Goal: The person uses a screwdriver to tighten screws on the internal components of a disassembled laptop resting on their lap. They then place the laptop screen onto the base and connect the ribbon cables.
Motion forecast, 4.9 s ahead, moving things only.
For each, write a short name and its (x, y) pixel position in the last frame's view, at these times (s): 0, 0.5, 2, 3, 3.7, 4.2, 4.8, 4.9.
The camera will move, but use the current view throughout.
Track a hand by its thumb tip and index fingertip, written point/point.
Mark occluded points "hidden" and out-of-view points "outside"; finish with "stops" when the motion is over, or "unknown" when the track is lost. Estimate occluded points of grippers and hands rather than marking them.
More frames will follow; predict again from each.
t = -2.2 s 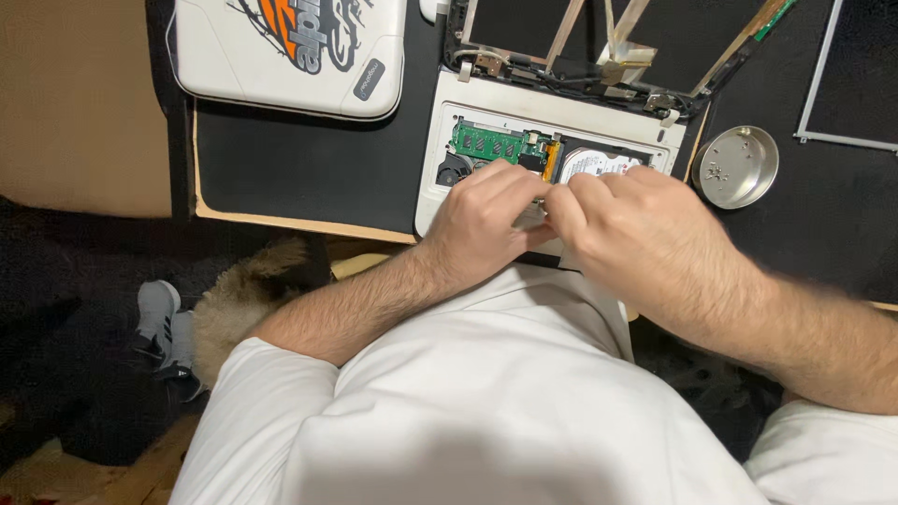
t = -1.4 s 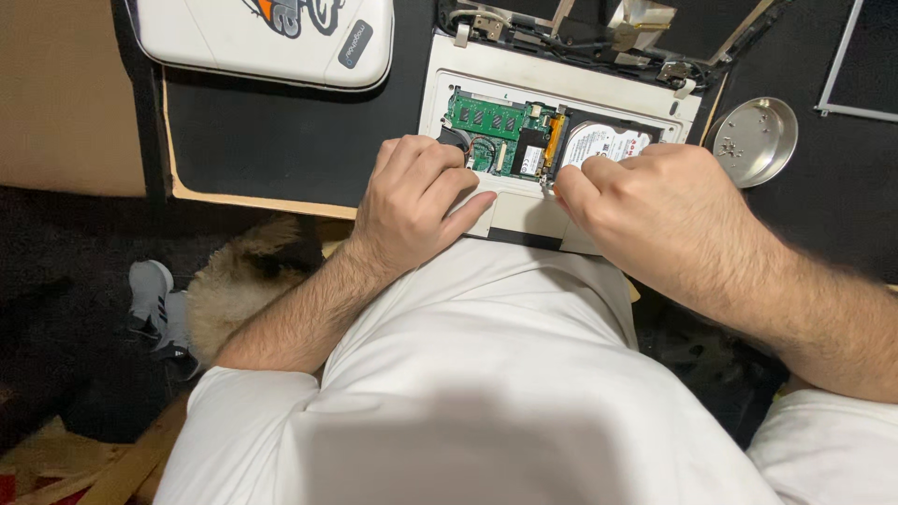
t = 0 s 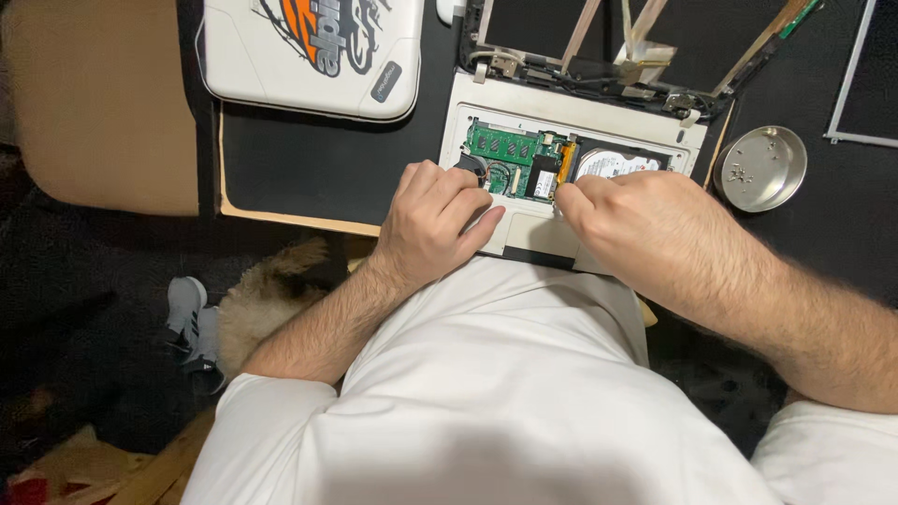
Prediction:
orange and red screwdriver: (558, 210) (607, 215) (819, 198) stops
left hand: (502, 203)/(483, 202) (497, 207)/(482, 204) (449, 173)/(448, 167) (420, 166)/(416, 139) (408, 183)/(408, 182) (392, 147)/(420, 150) (445, 194)/(433, 153) (434, 191)/(424, 151)
right hand: (610, 210)/(601, 223) (613, 221)/(616, 213) (682, 228)/(684, 218) (648, 227)/(659, 208) (656, 225)/(663, 222) (651, 224)/(661, 222) (645, 236)/(666, 218) (639, 240)/(664, 223)

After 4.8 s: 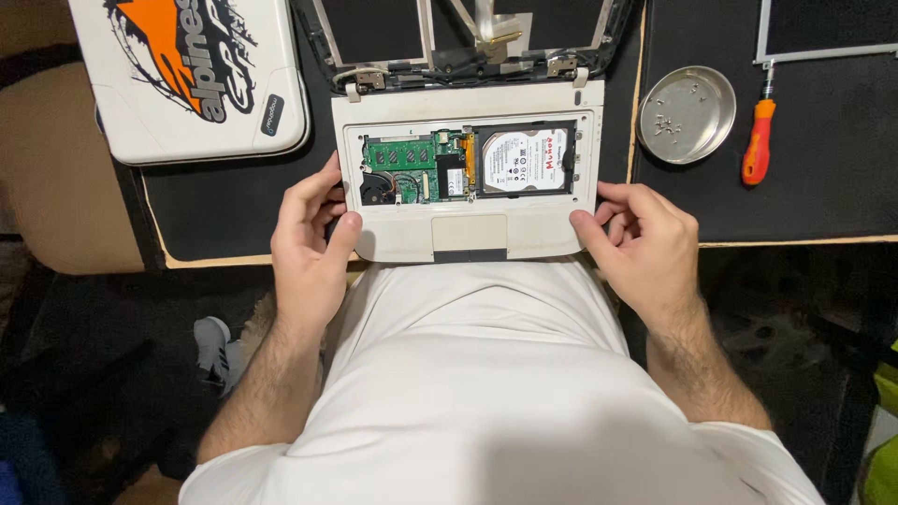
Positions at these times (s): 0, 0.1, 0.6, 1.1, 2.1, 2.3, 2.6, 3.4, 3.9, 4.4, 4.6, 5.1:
white disassembled laptop: (467, 123) (468, 121) (467, 140) (470, 161) (476, 186) (476, 186) (473, 183) (469, 256) (464, 277) stops
left hand: (358, 213)/(337, 176) (346, 213)/(329, 175) (332, 202)/(328, 160) (336, 217)/(341, 177) (355, 236)/(342, 199) (360, 245)/(343, 198) (356, 245)/(338, 196) (362, 307)/(351, 254) (359, 310)/(355, 274) (361, 308)/(358, 278) (359, 298)/(357, 273) (309, 347)/(357, 267)
right hand: (581, 211)/(599, 188) (576, 216)/(599, 193) (577, 240)/(601, 215) (563, 341)/(578, 252) (566, 296)/(586, 270) (569, 256)/(598, 223) (569, 242)/(583, 198) (591, 309)/(596, 280) (597, 318)/(586, 293) (583, 313)/(581, 292) (579, 310)/(579, 288) (676, 325)/(619, 245)

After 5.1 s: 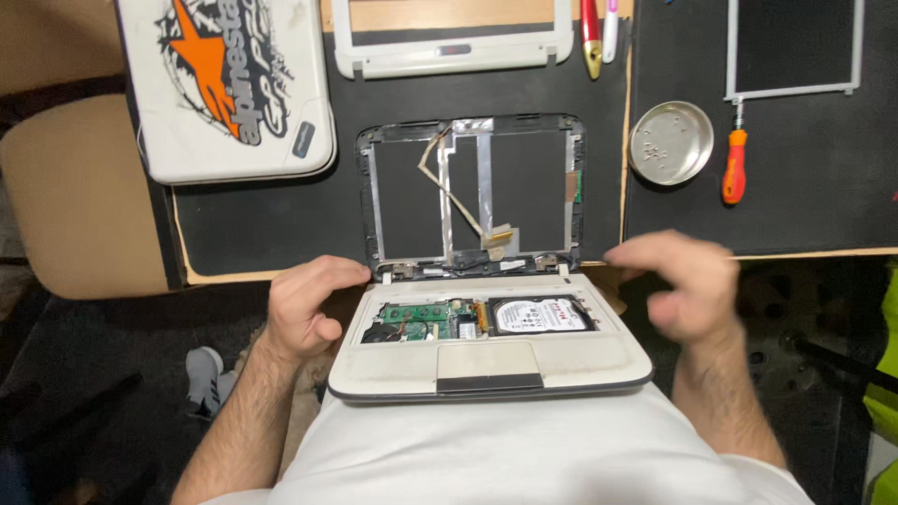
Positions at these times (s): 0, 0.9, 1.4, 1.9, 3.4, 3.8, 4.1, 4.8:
white disassembled laptop: (480, 278) (481, 292) (481, 292) (481, 292) (481, 292) (481, 292) (481, 292) (475, 306)
LCD screen panel: (796, 45) (816, 19) outside (731, 75) (476, 221) (475, 265) (496, 279) (500, 261)
left hand: (330, 346)/(372, 276) (402, 235)/(413, 226) (393, 223)/(409, 221) (362, 175)/(414, 172) (351, 193)/(363, 156) (353, 236)/(362, 219) (368, 250)/(377, 245) (376, 281)/(384, 276)
right hand: (671, 321)/(614, 255) (787, 62)/outside outside (842, 219)/(819, 191) (580, 201)/(614, 113) (584, 235)/(565, 176) (597, 251)/(579, 233) (595, 281)/(573, 267)

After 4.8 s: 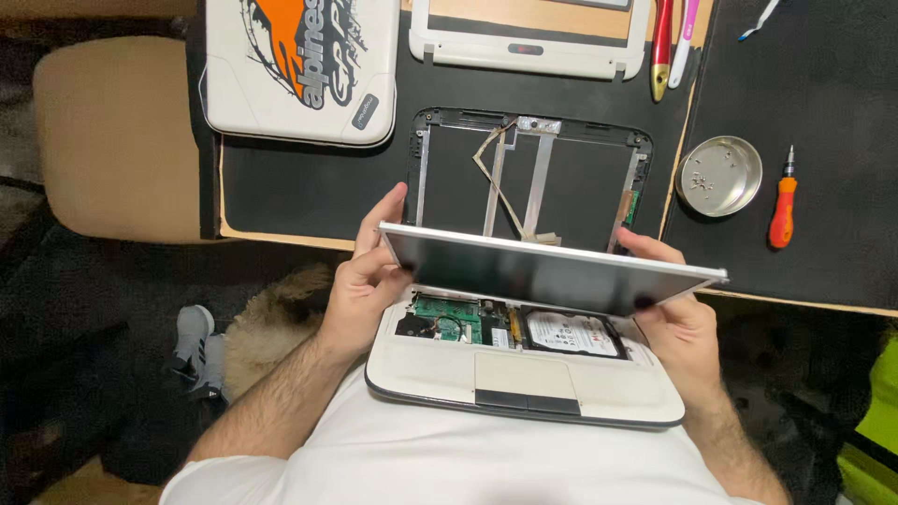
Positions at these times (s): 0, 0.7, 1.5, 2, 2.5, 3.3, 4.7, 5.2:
white disassembled laptop: (522, 309) (525, 252) (525, 228) (525, 228) (525, 228) (525, 228) (522, 230) (517, 224)
LCD screen panel: (544, 269) (546, 287) (520, 299) (511, 299) stops
left hand: (414, 269)/(423, 266) (417, 273)/(426, 254) (399, 251)/(419, 252) (388, 258)/(418, 252) (466, 279)/(472, 245) (530, 240)/(521, 245) (518, 101)/(498, 101) (510, 70)/(487, 87)
right hand: (633, 303)/(609, 287) (650, 308)/(623, 284) (623, 291)/(597, 277) (629, 293)/(592, 270) (575, 220)/(563, 196) (549, 251)/(549, 246) (576, 78)/(590, 72) (557, 73)/(564, 70)

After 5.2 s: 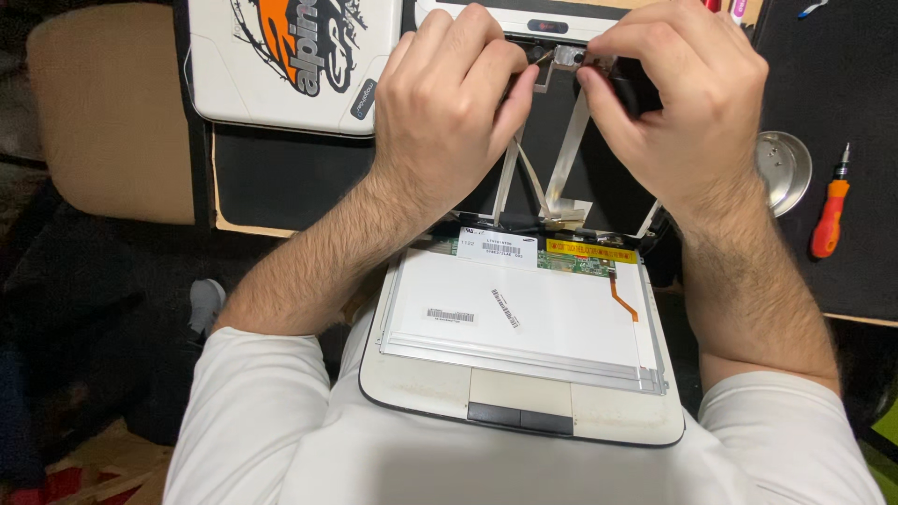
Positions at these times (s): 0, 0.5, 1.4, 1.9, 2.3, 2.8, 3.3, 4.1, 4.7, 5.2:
white disassembled laptop: (533, 236) (523, 234) (495, 218) (491, 213) (499, 209) (515, 206) (522, 200) stops
left hand: (533, 54)/(505, 74) (539, 62)/(511, 53) (518, 64)/(506, 38) (504, 55)/(490, 63) (497, 42)/(494, 72) (513, 35)/(518, 62) (530, 45)/(518, 64) (520, 48)/(536, 50) (533, 39)/(518, 62) (533, 45)/(522, 55)
right hand: (588, 55)/(598, 53) (565, 66)/(592, 34) (579, 63)/(599, 45) (600, 56)/(599, 33) (598, 60)/(592, 42) (592, 54)/(585, 46) stops

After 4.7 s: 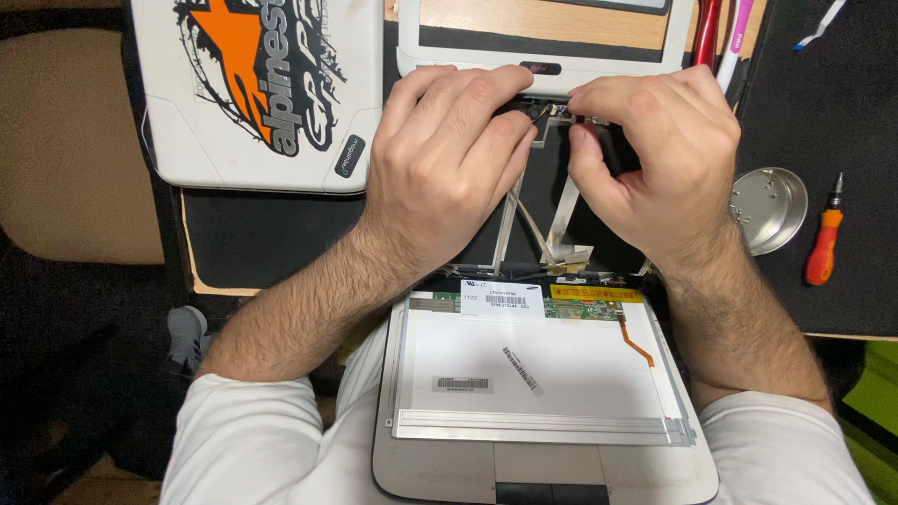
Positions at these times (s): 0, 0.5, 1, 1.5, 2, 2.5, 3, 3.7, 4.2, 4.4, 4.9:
orange and red screwdriver: (825, 240) (825, 240) (825, 240) (825, 240) (825, 240) (825, 240) (825, 240) (825, 240) (835, 233) outside (661, 128)
left hand: (529, 111)/(513, 131) (528, 112)/(517, 123) (526, 116)/(538, 111) (538, 106)/(536, 92) (540, 104)/(524, 97) (531, 106)/(525, 100) (537, 109)/(527, 93) (538, 126)/(535, 93) (541, 124)/(533, 88) (533, 122)/(530, 95) (537, 116)/(525, 94)
right hand: (581, 114)/(579, 109) (581, 112)/(578, 110) (581, 112)/(578, 107) (583, 113)/(580, 110) (581, 115)/(580, 112) (579, 116)/(578, 111) (580, 117)/(578, 112) (783, 179)/(798, 161) (830, 239)/(860, 220) outside/(897, 222) (616, 127)/(696, 101)

